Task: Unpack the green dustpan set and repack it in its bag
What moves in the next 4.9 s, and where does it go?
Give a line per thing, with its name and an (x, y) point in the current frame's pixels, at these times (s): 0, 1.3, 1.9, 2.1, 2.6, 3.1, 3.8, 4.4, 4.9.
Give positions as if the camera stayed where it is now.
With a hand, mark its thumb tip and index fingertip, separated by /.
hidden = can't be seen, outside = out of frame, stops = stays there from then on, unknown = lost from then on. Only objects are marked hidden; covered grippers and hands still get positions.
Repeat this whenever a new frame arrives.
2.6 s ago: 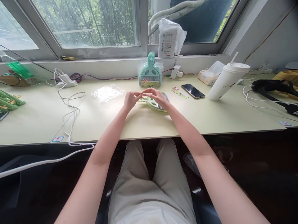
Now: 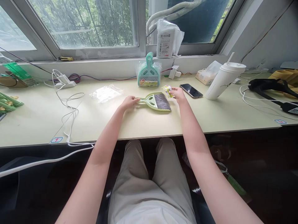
light green dustpan and brush set: (156, 101) hidden (145, 99) (145, 99) (141, 90) stops
colorful paper label card: hidden (151, 98) (146, 104) (146, 104) (144, 95) stops

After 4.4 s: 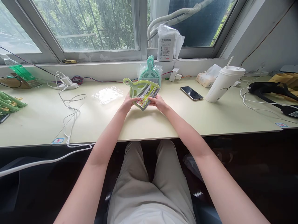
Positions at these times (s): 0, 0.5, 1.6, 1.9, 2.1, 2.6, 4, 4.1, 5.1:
light green dustpan and brush set: (143, 93) (144, 92) (146, 93) (145, 96) (144, 100) (144, 101) (146, 89) stops
colorful paper label card: (146, 97) (147, 97) (149, 96) (148, 98) (147, 101) (147, 101) (149, 93) stops
clear plastic bag: (108, 95) (108, 95) (112, 100) (114, 99) (114, 99) (115, 98) (133, 74) (132, 75) (140, 76)
left hand: (141, 98)/(138, 87) (130, 88)/(127, 89) (123, 97)/(123, 99) (124, 103)/(124, 100) (122, 103)/(124, 98) (120, 100)/(123, 97) (122, 85)/(115, 79) (125, 85)/(123, 82) (138, 92)/(142, 92)
right hand: (146, 97)/(148, 95) (148, 97)/(149, 94) (151, 97)/(152, 95) (150, 99)/(151, 96) (149, 101)/(149, 98) (149, 101)/(148, 98) (150, 94)/(152, 92) (149, 94)/(151, 92) (149, 93)/(152, 90)

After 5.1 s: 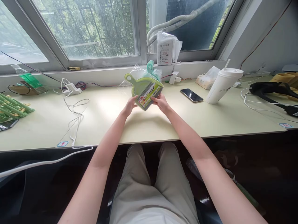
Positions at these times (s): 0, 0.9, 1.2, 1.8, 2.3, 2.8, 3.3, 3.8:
light green dustpan and brush set: (145, 91) (146, 89) (150, 86) (148, 88) (145, 91) (140, 92) (143, 97) (147, 99)
colorful paper label card: (149, 95) (149, 94) (153, 91) (151, 94) (148, 97) (143, 95) (145, 100) (148, 102)
clear plastic bag: (140, 81) (142, 84) (148, 84) (148, 87) (145, 92) (140, 92) (143, 98) (146, 99)
left hand: (138, 96)/(142, 95) (140, 95)/(144, 93) (147, 98)/(152, 96) (144, 100)/(146, 98) (141, 101)/(142, 98) (134, 100)/(135, 96) (139, 103)/(140, 100) (140, 99)/(145, 101)
right hand: (149, 96)/(152, 93) (149, 94)/(152, 91) (153, 92)/(156, 88) (151, 95)/(154, 91) (154, 96)/(154, 97) (157, 98)/(156, 89) (155, 96)/(155, 97) (155, 101)/(157, 97)

